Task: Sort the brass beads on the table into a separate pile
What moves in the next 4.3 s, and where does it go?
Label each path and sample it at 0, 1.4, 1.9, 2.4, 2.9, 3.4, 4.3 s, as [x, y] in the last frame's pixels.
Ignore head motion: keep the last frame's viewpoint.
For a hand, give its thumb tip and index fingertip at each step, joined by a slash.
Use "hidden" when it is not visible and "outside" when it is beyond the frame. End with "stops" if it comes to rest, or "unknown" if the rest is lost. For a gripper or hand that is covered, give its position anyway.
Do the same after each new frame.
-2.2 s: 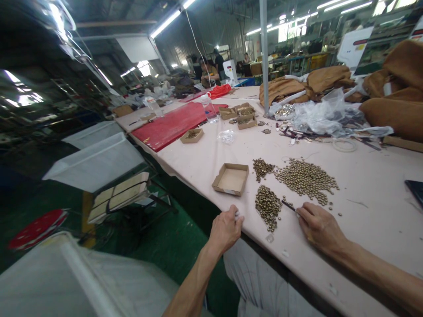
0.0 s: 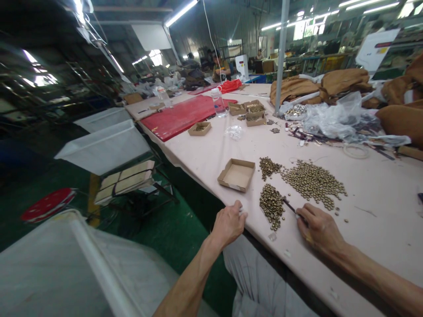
thin dark metal sorting tool: [293, 210] [295, 217] [291, 211] [293, 206] [298, 198] [291, 207] [288, 199]
right hand: [302, 218]/[297, 215] [305, 226]/[299, 222] [299, 220]/[294, 217] [300, 215]/[297, 212] [305, 205]/[302, 202] [299, 212]/[295, 210] [294, 206]/[291, 204]

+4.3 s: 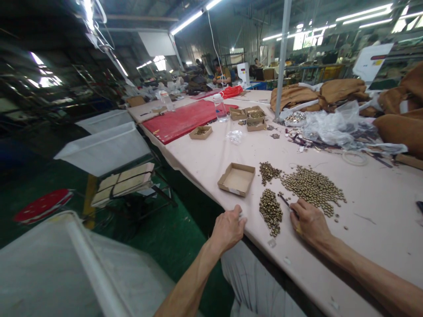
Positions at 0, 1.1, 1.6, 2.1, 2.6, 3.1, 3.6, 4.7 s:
thin dark metal sorting tool: [288, 204] [296, 196] [283, 201] [282, 198] [287, 197] [286, 194] [288, 193] [279, 197]
right hand: [294, 212]/[291, 210] [300, 203]/[297, 200] [287, 207]/[285, 207] [288, 204]/[287, 204] [293, 203]/[290, 201] [291, 202]/[288, 200] [294, 198]/[291, 198] [286, 202]/[283, 200]

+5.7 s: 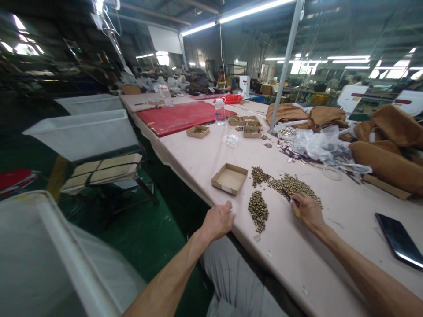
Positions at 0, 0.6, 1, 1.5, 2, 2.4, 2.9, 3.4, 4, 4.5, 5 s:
thin dark metal sorting tool: [291, 198] [274, 243] [276, 237] [292, 223] [289, 225] [285, 228] [284, 236] [279, 237] [283, 231] [293, 214] [279, 229]
left hand: [233, 214]/[231, 209] [236, 217]/[233, 211] [236, 217]/[233, 210] [238, 215]/[235, 213] [257, 225]/[255, 221] [261, 230]/[260, 225] [268, 234]/[268, 230] [258, 226]/[257, 227] [254, 222]/[250, 227] stops
right hand: [293, 203]/[290, 201] [287, 253]/[281, 247] [285, 247]/[281, 242] [299, 234]/[295, 227] [297, 235]/[292, 228] [294, 239]/[288, 232] [293, 248]/[287, 242] [287, 247]/[282, 243] [292, 239]/[287, 234] [298, 223]/[295, 219] [286, 237]/[282, 235]

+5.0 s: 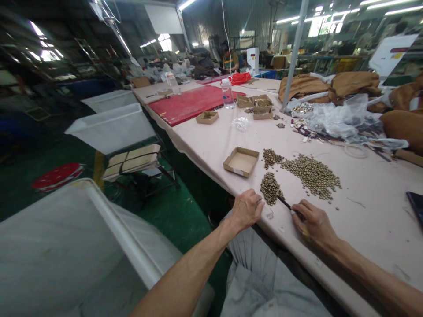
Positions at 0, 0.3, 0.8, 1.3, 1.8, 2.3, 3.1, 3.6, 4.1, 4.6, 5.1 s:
thin dark metal sorting tool: [289, 207] [294, 206] [295, 204] [293, 200] [290, 199] [292, 197] [294, 199] [289, 201] [288, 198] [285, 190] [292, 187]
right hand: [296, 214]/[292, 212] [301, 215]/[297, 212] [301, 211]/[298, 209] [301, 212]/[298, 210] [298, 210]/[294, 208] [299, 206]/[296, 204] [302, 206]/[298, 204] [296, 208]/[293, 206] [295, 204]/[291, 202] [292, 197]/[289, 195] [298, 193]/[296, 191]

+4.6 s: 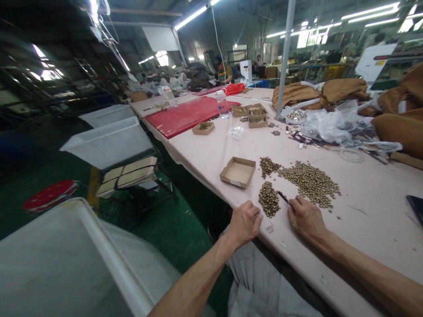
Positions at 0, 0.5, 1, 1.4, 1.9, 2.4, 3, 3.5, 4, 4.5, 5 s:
thin dark metal sorting tool: [286, 200] [292, 196] [283, 201] [280, 193] [279, 187] [280, 188] [271, 188] [270, 184] [276, 181] [272, 186] [270, 188]
right hand: [293, 207]/[290, 206] [299, 203]/[297, 200] [289, 207]/[285, 205] [286, 199]/[283, 198] [283, 193]/[281, 192] [285, 192]/[283, 191] [278, 192]/[276, 193] [277, 190]/[275, 191] [282, 186]/[281, 187] [279, 191]/[276, 190] [278, 193]/[273, 193]

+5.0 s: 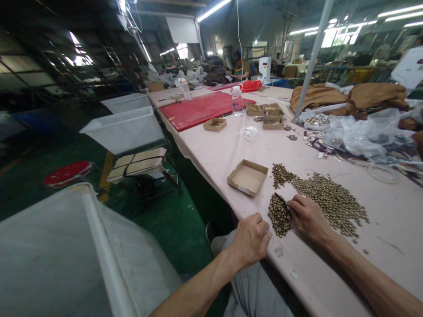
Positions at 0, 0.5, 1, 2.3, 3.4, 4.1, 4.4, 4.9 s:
thin dark metal sorting tool: [284, 201] [283, 199] [285, 203] [294, 193] [300, 221] [304, 219] [306, 218] [307, 216]
right hand: [293, 208]/[287, 206] [293, 206]/[287, 204] [295, 211]/[290, 207] [300, 201]/[297, 200] [308, 233]/[303, 227] [312, 230]/[307, 226] [314, 229]/[310, 226] [314, 226]/[311, 224]

